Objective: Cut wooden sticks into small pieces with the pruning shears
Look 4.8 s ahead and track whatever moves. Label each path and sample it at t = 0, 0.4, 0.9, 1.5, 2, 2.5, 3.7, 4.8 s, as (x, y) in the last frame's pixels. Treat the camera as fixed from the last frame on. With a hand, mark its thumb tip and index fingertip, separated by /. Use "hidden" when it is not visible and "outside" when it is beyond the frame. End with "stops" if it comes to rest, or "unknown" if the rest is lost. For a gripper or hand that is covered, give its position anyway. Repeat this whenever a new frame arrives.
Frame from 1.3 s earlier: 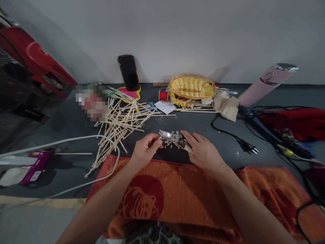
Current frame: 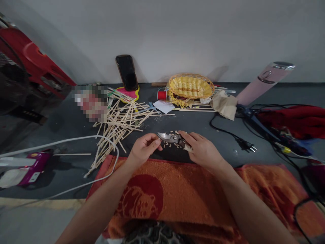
pruning shears with red and white handles: (178, 140) (178, 142) (178, 140) (178, 142) (179, 141) (178, 143) (203, 132) (203, 132)
short wooden stick: (158, 140) (158, 142) (158, 140) (157, 143) (158, 140) (157, 144) (167, 147) (166, 146)
left hand: (160, 140)/(160, 144) (158, 142)/(159, 148) (159, 139)/(160, 143) (159, 142)/(158, 148) (159, 140)/(158, 144) (158, 145)/(157, 150) (166, 150)/(168, 149) (163, 147)/(165, 147)
right hand: (188, 145)/(180, 132) (186, 146)/(177, 132) (186, 145)/(179, 133) (185, 147)/(177, 134) (186, 147)/(179, 132) (187, 147)/(178, 134) (197, 133)/(195, 135) (174, 152)/(172, 159)

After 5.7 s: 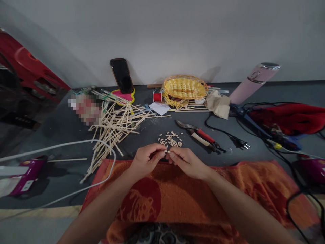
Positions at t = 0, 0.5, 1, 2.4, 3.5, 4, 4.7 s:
right hand: (171, 154)/(170, 162) (169, 155)/(168, 155) (173, 156)/(169, 156) (171, 152)/(167, 152) (171, 154)/(169, 156) stops

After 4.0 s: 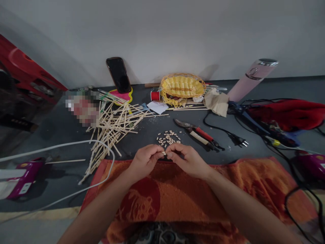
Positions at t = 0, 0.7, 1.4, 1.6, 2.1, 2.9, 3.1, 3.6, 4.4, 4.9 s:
pruning shears with red and white handles: (195, 132) (195, 132) (195, 131) (194, 130) (182, 125) (167, 138) stops
short wooden stick: (165, 153) (164, 152) (159, 144) (157, 142) (149, 139) (142, 135) stops
left hand: (162, 153)/(164, 156) (162, 152)/(163, 154) (158, 147)/(159, 147) (156, 146)/(157, 146) (148, 141)/(149, 140) (144, 139)/(145, 137) (144, 139)/(145, 138) (144, 138)/(145, 139) (142, 137)/(144, 136) (142, 137)/(144, 136)
right hand: (169, 153)/(167, 156) (169, 153)/(167, 156) (197, 140)/(199, 137) (198, 134)/(200, 137) (181, 144)/(180, 138) (182, 150)/(169, 142) (181, 151)/(169, 142) (181, 148)/(169, 141) (183, 148)/(172, 142) (184, 147)/(173, 142)

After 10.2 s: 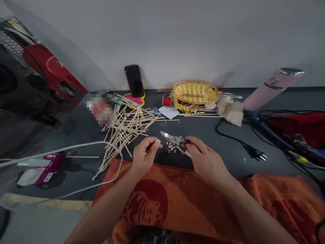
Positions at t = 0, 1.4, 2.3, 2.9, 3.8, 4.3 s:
pruning shears with red and white handles: (182, 143) (203, 141) stops
short wooden stick: (158, 142) (174, 159) (175, 157) (176, 157) (175, 156) (171, 152)
left hand: (158, 143)/(159, 144) (176, 160)/(175, 164) (175, 159)/(175, 161) (175, 158)/(176, 160) (173, 158)/(174, 159) (169, 155)/(170, 154)
right hand: (194, 154)/(183, 147) (179, 161)/(176, 161) (179, 159)/(177, 160) (179, 158)/(177, 160) (179, 160)/(175, 156) (199, 143)/(193, 139)

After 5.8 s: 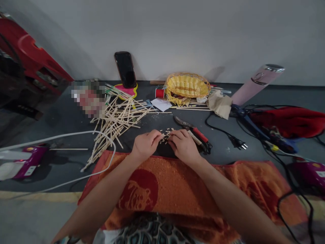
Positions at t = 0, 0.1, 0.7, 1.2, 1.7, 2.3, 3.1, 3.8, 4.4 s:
short wooden stick: (163, 136) (163, 136) (166, 141) (167, 143) stops
left hand: (161, 137)/(160, 137) (161, 138)/(160, 138) (163, 143)/(163, 142) (164, 146)/(166, 145) stops
right hand: (171, 141)/(168, 140) (172, 139)/(170, 139) (170, 145)/(168, 144) (170, 147)/(167, 148) stops

